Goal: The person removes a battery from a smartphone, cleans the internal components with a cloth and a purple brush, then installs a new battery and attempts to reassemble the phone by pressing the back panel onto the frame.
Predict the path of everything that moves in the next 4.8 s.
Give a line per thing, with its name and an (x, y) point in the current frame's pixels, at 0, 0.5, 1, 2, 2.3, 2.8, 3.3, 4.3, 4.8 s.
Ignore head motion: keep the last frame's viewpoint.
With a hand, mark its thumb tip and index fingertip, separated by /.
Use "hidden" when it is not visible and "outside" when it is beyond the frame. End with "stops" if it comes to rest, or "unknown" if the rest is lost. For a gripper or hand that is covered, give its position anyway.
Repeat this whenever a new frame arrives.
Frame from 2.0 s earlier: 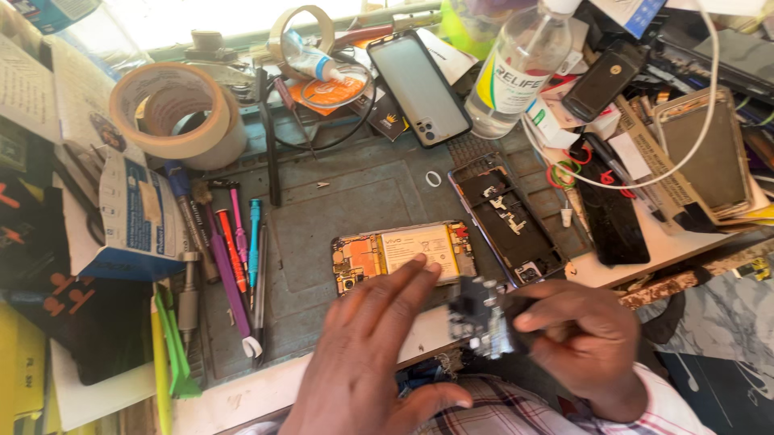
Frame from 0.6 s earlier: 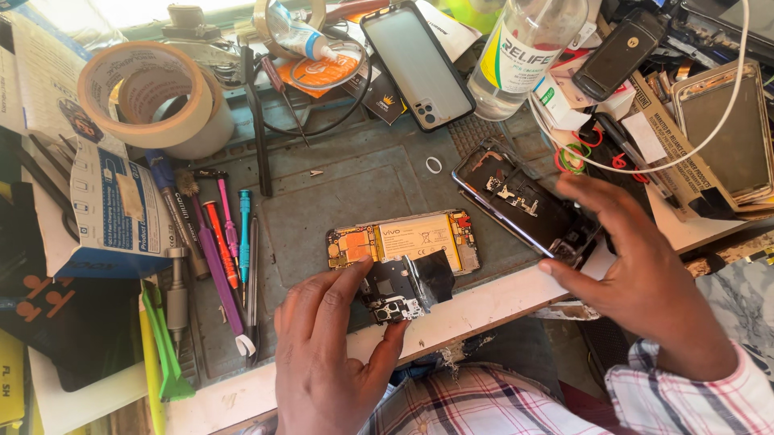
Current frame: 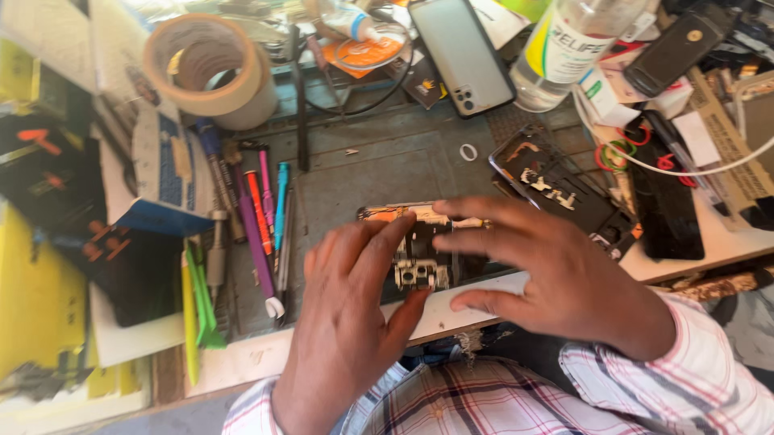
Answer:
opened smartphone body: (433, 230) (433, 230) (433, 230) (433, 230) (433, 230) (437, 235) (398, 261) (411, 270) (408, 272)
phone battery with yellow edges: (453, 229) (453, 229) (453, 229) (453, 229) (453, 229) (452, 234) (417, 267) (471, 250) (520, 217)
black motherboard cover plate: (426, 256) (387, 214) (370, 217) (565, 191) (551, 178) stops
left hand: (421, 294)/(404, 213) (380, 287)/(338, 225) (378, 297)/(342, 247) (380, 295)/(353, 262) (382, 294)/(354, 260) (385, 291)/(354, 248) (342, 280)/(358, 208) (356, 243)/(418, 204) (422, 277)/(409, 198)
right hand: (459, 309)/(439, 242) (417, 251)/(413, 197) (417, 258)/(418, 203) (581, 219)/(618, 188) (520, 247)/(539, 187) (456, 274)/(447, 197) (424, 315)/(440, 267) (505, 234)/(498, 241) (588, 171)/(567, 173)

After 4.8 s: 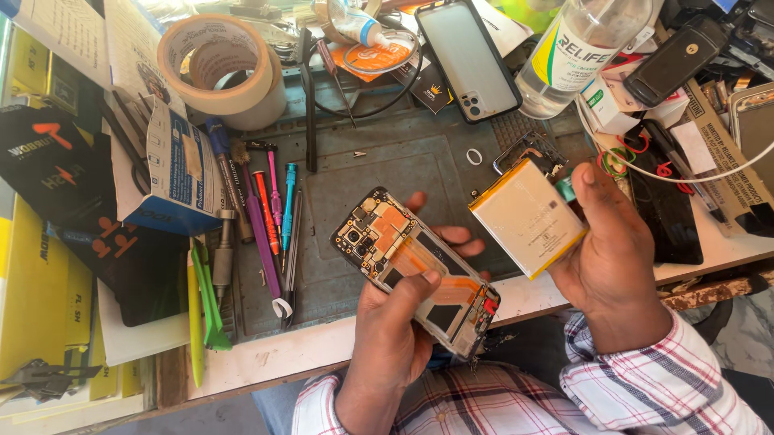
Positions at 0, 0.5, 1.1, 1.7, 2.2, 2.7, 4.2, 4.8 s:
opened smartphone body: (416, 272) (421, 264) (419, 265) (418, 263) (415, 264) (419, 267) (450, 291) (456, 297)
phone battery with yellow edges: (527, 219) (522, 213) (529, 218) (501, 229) (541, 217) (477, 252) (486, 201) (486, 201)
left hand: (433, 275)/(419, 198) (439, 286)/(413, 199) (432, 286)/(441, 217) (422, 278)/(439, 223) (425, 292)/(434, 225) (427, 297)/(399, 207) (451, 296)/(463, 279) (457, 299)/(462, 294)
right hand: (594, 174)/(573, 177) (531, 226)/(548, 195) (519, 225)/(541, 209) (501, 230)/(515, 217) (577, 205)/(521, 182) (488, 260)/(489, 239) (456, 268)/(469, 253) (465, 269)/(473, 254)

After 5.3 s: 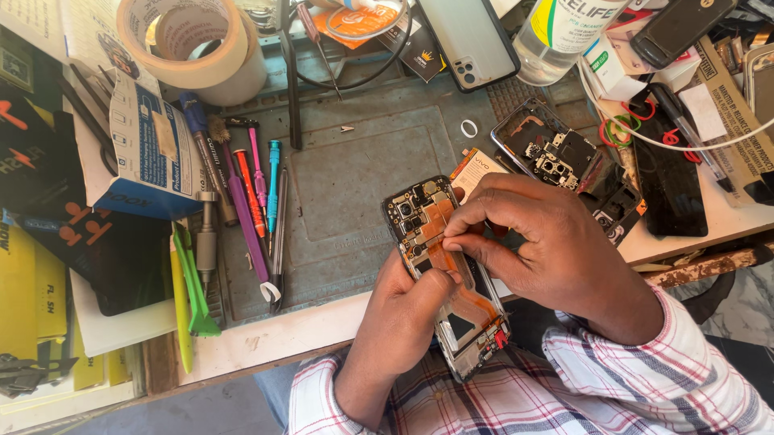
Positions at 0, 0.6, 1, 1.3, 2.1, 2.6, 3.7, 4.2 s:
opened smartphone body: (445, 273) (447, 275) (447, 279) (446, 275) (448, 269) stops
left hand: (447, 277)/(458, 259) (451, 279)/(460, 264) (451, 281)/(458, 279) (447, 281)/(455, 255) (453, 280)/(463, 237) (472, 297)/(476, 261) (486, 309)/(489, 213) (486, 315)/(486, 211)
right hand: (451, 247)/(456, 232) (455, 245)/(464, 234) (453, 248)/(464, 234) (454, 244)/(468, 231) (452, 265)/(462, 233) (465, 254)/(464, 239) (462, 253)/(469, 236) (457, 264)/(464, 243)

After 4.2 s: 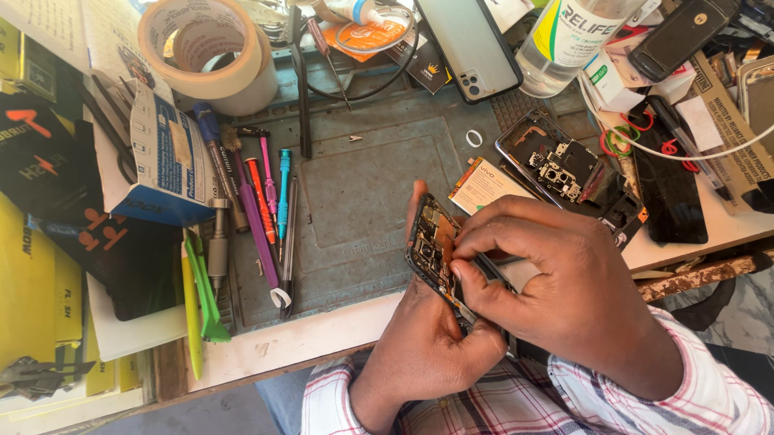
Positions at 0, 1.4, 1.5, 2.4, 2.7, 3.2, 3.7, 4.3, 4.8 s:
clear RELIFE spray bottle: (572, 33) (572, 33) (572, 33) (592, 9) (613, 2) (622, 241) (553, 231) (552, 239) (549, 254)
left hand: (489, 321)/(487, 220) (461, 295)/(475, 250) (429, 266)/(455, 239) (439, 238)/(464, 207) (446, 245)/(466, 211) (446, 246)/(468, 221) (458, 250)/(482, 231) (456, 254)/(472, 230) (453, 255)/(460, 231)
right hand: (460, 271)/(467, 251) (473, 281)/(461, 259) (470, 286)/(457, 261) (564, 10)/outside (594, 39)/outside (617, 266)/(621, 28) (528, 261)/(495, 168) (516, 277)/(517, 174) (512, 298)/(501, 191)

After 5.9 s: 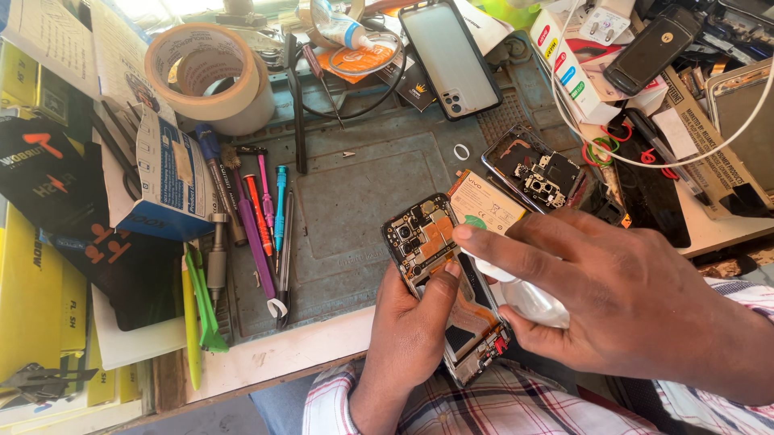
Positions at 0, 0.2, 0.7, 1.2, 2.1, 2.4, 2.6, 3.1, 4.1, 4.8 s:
opened smartphone body: (445, 288) (445, 288) (445, 288) (442, 287) (443, 286) (441, 284) (438, 284) (441, 281) (410, 266) (412, 258)
clear RELIFE spray bottle: (530, 290) (527, 297) (549, 295) (611, 82) (549, 48) stops
left hand: (449, 269)/(455, 246) (450, 269)/(455, 244) (448, 268)/(454, 244) (443, 264)/(463, 238) (442, 262)/(457, 234) (435, 260)/(448, 230) (434, 255)/(450, 229) (437, 256)/(455, 226) (407, 247)/(411, 210) (412, 241)/(421, 209)
right hand: (508, 313)/(467, 223) (506, 322)/(466, 237) (533, 334)/(490, 232) (612, 72)/(648, 14) (473, 91)/(474, 74) (310, 214)/(309, 204) (270, 224)/(275, 212) (511, 164)/(514, 142) (689, 235)/(710, 258) (425, 360)/(455, 240)

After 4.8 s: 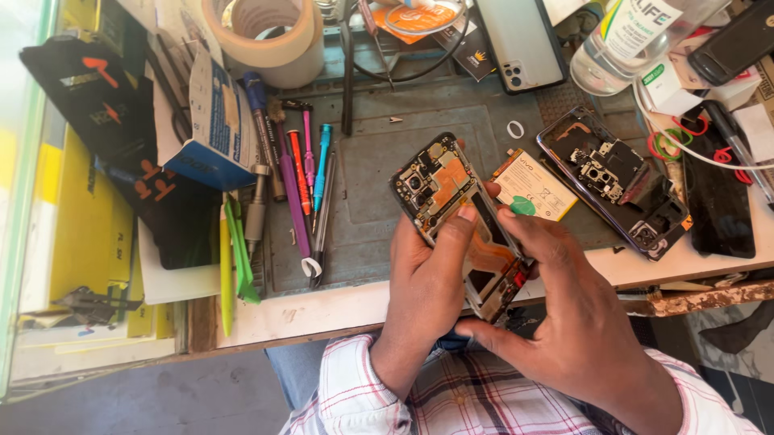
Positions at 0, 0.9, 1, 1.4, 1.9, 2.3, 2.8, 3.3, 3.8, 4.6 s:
opened smartphone body: (462, 227) (470, 323) (458, 324) (444, 334) (446, 329) (453, 302) (496, 230) (500, 223) stops
purple brush: (294, 203) (294, 203) (294, 203) (316, 208) (299, 177) (496, 28) (610, 171) (584, 150) (562, 157) (556, 170)
left hand: (464, 210)/(476, 177) (472, 310)/(482, 242) (456, 318)/(465, 255) (444, 327)/(433, 259) (450, 321)/(438, 254) (461, 292)/(452, 221) (505, 213)/(516, 186) (510, 216)/(511, 195) (510, 217)/(514, 177) (506, 219)/(509, 191)
right hand: (463, 334)/(514, 213) (409, 167)/(390, 157) (344, 198)/(322, 191) (300, 215)/(295, 214) (299, 160)/(279, 155) (564, 93)/outside (641, 188)/(623, 145) (607, 154)/(590, 122) (583, 164)/(568, 134) (584, 154)/(562, 145)

